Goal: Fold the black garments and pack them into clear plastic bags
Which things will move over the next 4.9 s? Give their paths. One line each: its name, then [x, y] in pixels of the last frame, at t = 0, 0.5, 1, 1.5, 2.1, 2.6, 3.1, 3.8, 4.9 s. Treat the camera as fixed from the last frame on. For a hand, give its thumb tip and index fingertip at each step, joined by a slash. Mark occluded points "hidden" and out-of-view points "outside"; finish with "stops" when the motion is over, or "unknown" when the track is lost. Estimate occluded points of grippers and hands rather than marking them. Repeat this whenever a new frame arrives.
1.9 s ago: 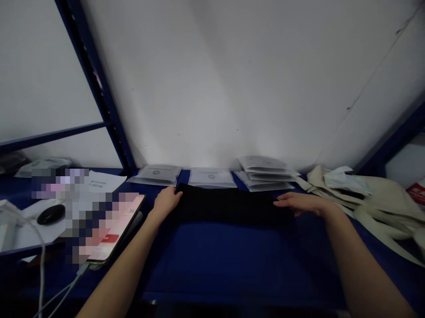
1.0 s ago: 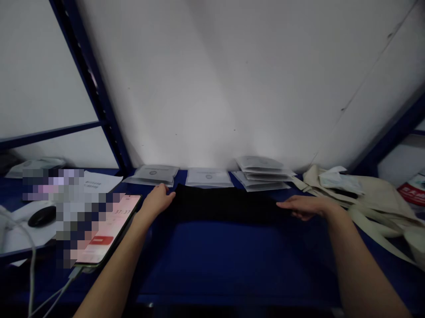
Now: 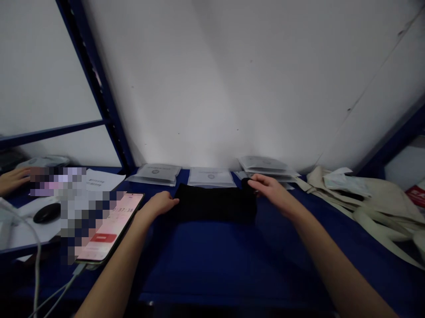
black garment: [216, 202] [205, 203] [209, 203] [206, 202] [206, 201] [211, 200] [213, 202] [218, 201] [217, 204]
left hand: [178, 200]/[173, 207] [178, 200]/[173, 208] [178, 208]/[166, 215] [174, 214]/[169, 217] [173, 189]/[172, 187] [224, 226]/[228, 226] [235, 233]/[233, 234] [199, 204]/[204, 204] [197, 195]/[198, 187]
right hand: [246, 182]/[253, 188] [214, 213]/[213, 213] [243, 193]/[244, 199] [237, 197]/[242, 203] [232, 201]/[240, 208] [229, 203]/[234, 210] [231, 192]/[228, 184] [235, 204]/[238, 208] [209, 188]/[208, 186]

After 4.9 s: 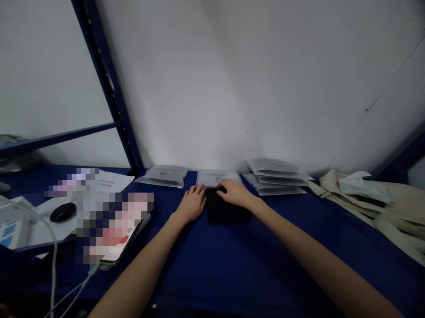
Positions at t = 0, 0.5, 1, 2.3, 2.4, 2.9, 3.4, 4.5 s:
black garment: [226, 208] [219, 198] [217, 199] [220, 198] [220, 199] [217, 196] [215, 196] [212, 186]
right hand: [218, 191]/[216, 189] [222, 184]/[221, 181] [218, 187]/[214, 186] [231, 196]/[227, 188] [231, 195]/[230, 189] [218, 200]/[225, 190] [216, 207]/[213, 191] [218, 190]/[208, 179]

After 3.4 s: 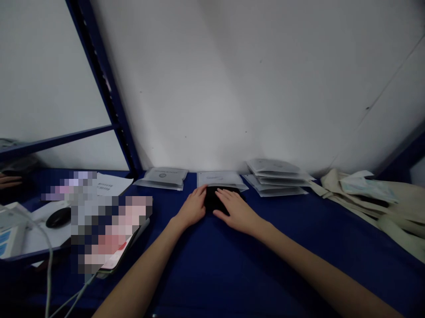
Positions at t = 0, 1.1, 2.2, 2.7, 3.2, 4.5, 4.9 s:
black garment: [215, 198] [212, 188] hidden hidden hidden hidden hidden
clear plastic bag: [220, 179] [219, 177] [217, 178] [217, 179] [217, 181] [217, 183] [211, 180]
left hand: [200, 206]/[210, 188] [203, 203]/[209, 187] [204, 201]/[208, 195] [193, 195]/[198, 186] [197, 189]/[198, 189] [203, 191]/[198, 196] [193, 187]/[187, 191]
right hand: [216, 209]/[213, 193] [218, 191]/[208, 180] [221, 197]/[228, 188] [218, 200]/[220, 190] [205, 208]/[200, 202] [203, 194]/[202, 197] [227, 182]/[226, 184]

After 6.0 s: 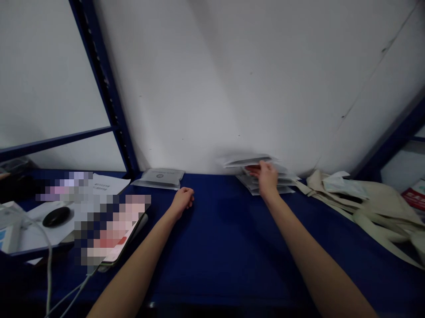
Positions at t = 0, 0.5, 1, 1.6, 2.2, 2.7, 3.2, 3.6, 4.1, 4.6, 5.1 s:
clear plastic bag: [247, 161] [263, 163] stops
clear plastic bag: [160, 178] [160, 178] [161, 178] [188, 181] [207, 181] [208, 181] [217, 177] stops
left hand: [192, 192]/[193, 193] [183, 190]/[184, 191] [179, 187]/[181, 188] [212, 188]/[213, 190] [232, 187]/[235, 192] [232, 187]/[233, 192] [198, 183]/[198, 185] [193, 182]/[192, 187] [198, 188]/[197, 187] [199, 191]/[201, 180] [202, 193]/[203, 181]
right hand: [259, 163]/[256, 165] [279, 171]/[274, 174] [238, 173]/[237, 183] [225, 185]/[226, 192] [231, 188]/[233, 194] [230, 187]/[235, 191] [236, 182]/[244, 185] [238, 182]/[243, 184] [235, 182]/[237, 186] [221, 192]/[224, 201] [214, 192]/[215, 188]

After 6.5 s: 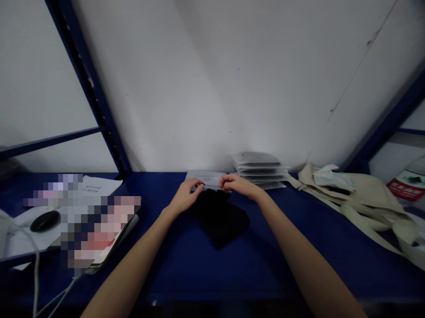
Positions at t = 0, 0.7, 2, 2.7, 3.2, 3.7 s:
black garment: [220, 217] [216, 217] [229, 247] [227, 247] [227, 234] [218, 230]
left hand: [202, 185]/[206, 187] [197, 189]/[204, 183] [198, 208]/[194, 214] [189, 225]/[194, 206] [187, 255]/[195, 205] [199, 216]/[192, 206]
right hand: [225, 188]/[221, 189] [222, 214]/[221, 212] [239, 228]/[244, 226] [237, 227]/[243, 223] [233, 206]/[237, 201] [210, 211]/[211, 209]

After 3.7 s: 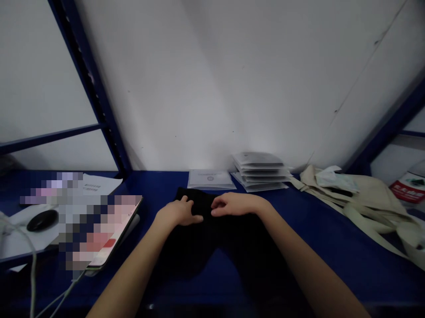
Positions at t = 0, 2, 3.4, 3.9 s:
black garment: [222, 231] hidden [227, 244] [221, 214]

